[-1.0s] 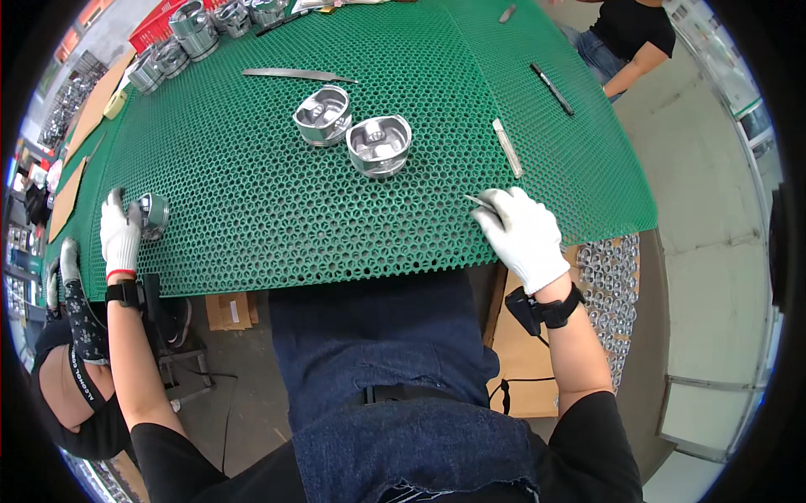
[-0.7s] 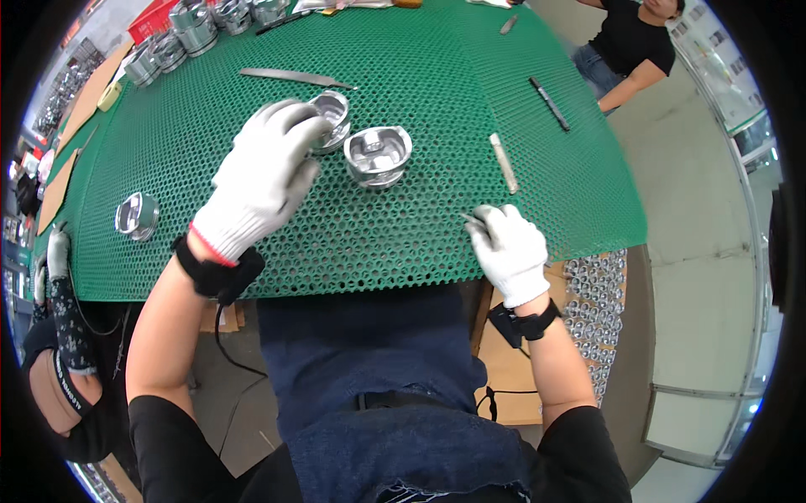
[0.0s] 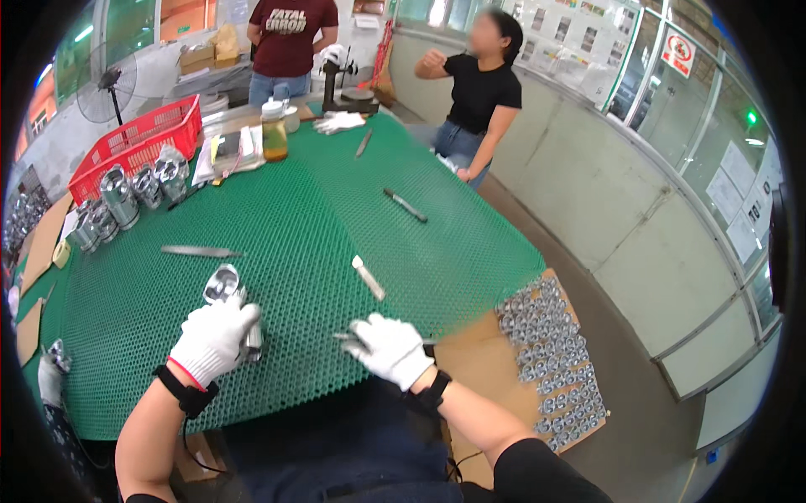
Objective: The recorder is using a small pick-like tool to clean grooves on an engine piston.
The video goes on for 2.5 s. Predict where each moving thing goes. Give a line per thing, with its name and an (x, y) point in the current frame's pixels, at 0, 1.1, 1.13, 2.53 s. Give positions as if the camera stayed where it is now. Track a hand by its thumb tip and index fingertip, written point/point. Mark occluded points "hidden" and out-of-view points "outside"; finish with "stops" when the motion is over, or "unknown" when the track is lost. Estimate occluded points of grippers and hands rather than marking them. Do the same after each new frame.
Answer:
silver engine piston: (249, 337) (322, 490) (321, 486) (273, 446)
small metal pick tool: (348, 337) (365, 483) (357, 470) (383, 461)
left hand: (242, 335)/(249, 315) (307, 501)/(319, 462) (309, 497)/(314, 453) (257, 448)/(258, 422)
right hand: (349, 342)/(362, 333) (375, 486)/(373, 469) (370, 483)/(358, 463) (387, 468)/(382, 464)

